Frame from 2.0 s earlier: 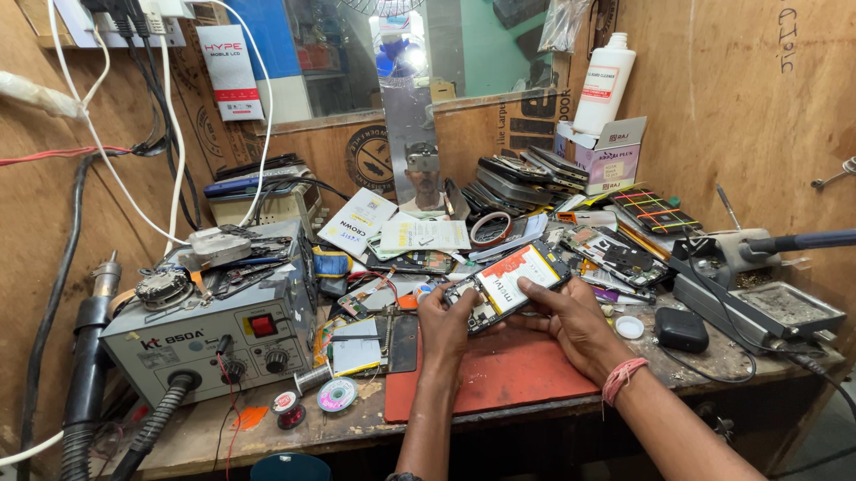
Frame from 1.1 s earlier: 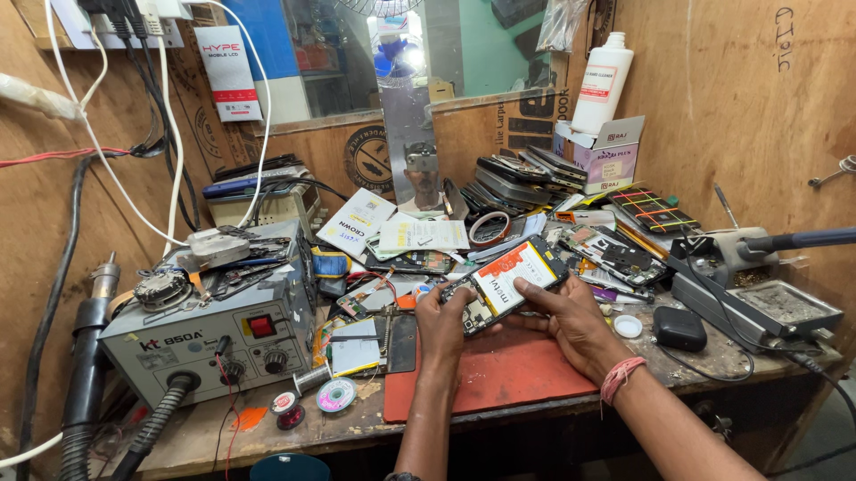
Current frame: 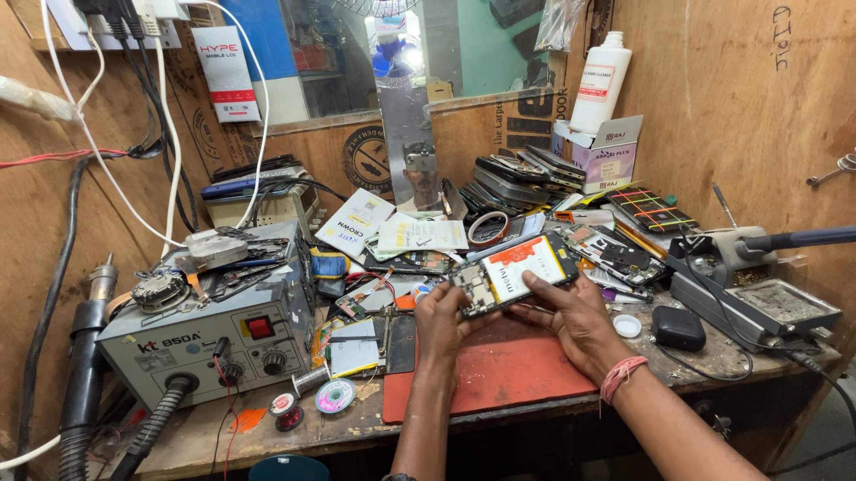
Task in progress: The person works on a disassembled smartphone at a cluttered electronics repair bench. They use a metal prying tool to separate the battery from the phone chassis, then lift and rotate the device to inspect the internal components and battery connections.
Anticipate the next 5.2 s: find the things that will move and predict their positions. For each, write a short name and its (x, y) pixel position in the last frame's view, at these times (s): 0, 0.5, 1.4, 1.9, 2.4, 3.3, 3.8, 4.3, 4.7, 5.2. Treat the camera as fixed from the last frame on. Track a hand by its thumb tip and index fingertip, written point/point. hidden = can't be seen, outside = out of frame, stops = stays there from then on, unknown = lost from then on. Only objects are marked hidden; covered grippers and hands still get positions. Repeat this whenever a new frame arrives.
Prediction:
left hand: (464, 293)/(475, 292) (463, 294)/(481, 279) (481, 300)/(477, 284) (483, 301)/(481, 293) (483, 300)/(478, 292) (486, 300)/(478, 295) (484, 298)/(480, 289) (480, 297)/(476, 280) (474, 313)/(479, 298) (479, 313)/(470, 303)

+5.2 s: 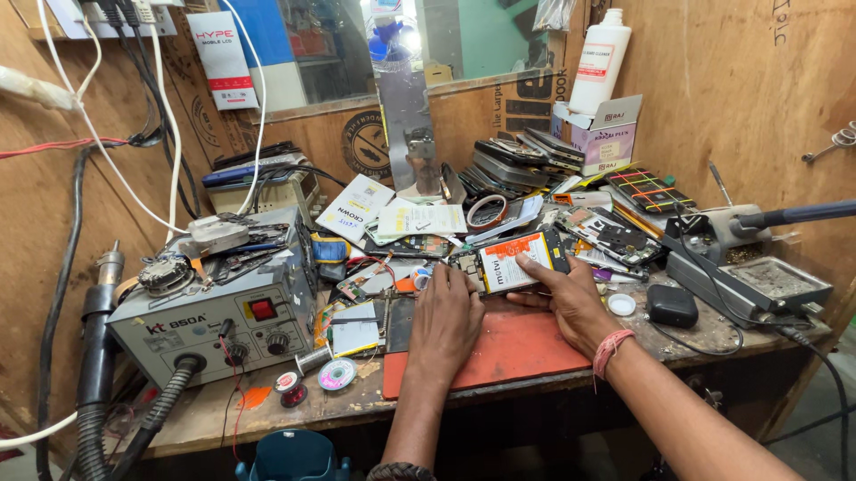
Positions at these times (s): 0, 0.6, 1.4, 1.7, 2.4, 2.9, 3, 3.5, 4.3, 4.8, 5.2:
left hand: (474, 296)/(464, 285) (476, 289)/(466, 285) (475, 288)/(465, 283) (474, 291)/(454, 269) (470, 287)/(444, 257) (465, 286)/(448, 260) (465, 291)/(446, 266) (449, 271)/(440, 246) (475, 323)/(480, 316) stops
right hand: (523, 259)/(522, 256) (529, 257)/(531, 249) (526, 257)/(527, 253) (528, 257)/(529, 254) (529, 255)/(527, 253) (531, 255)/(533, 251) (530, 258)/(531, 253) (516, 283)/(517, 263) (534, 265)/(534, 255) stops

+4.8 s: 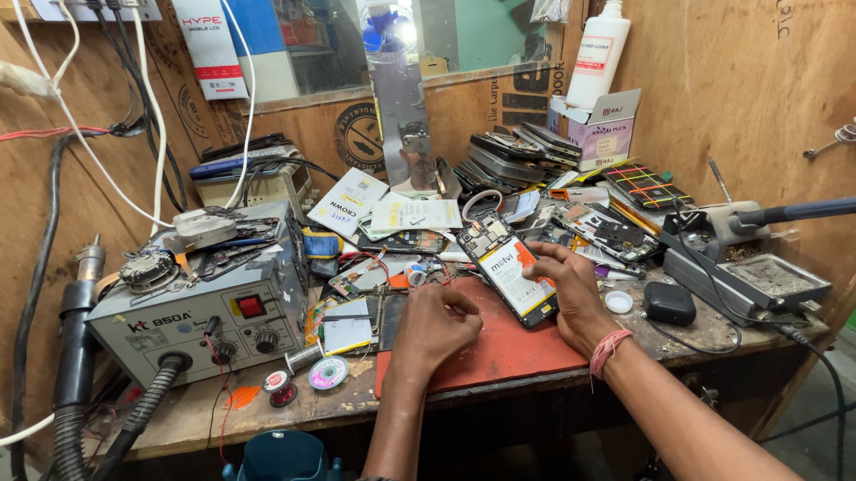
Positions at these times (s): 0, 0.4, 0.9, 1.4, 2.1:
right hand: (528, 270)/(524, 247) (527, 268)/(519, 252) (520, 275)/(527, 250) (531, 270)/(540, 245) (528, 265)/(532, 230)

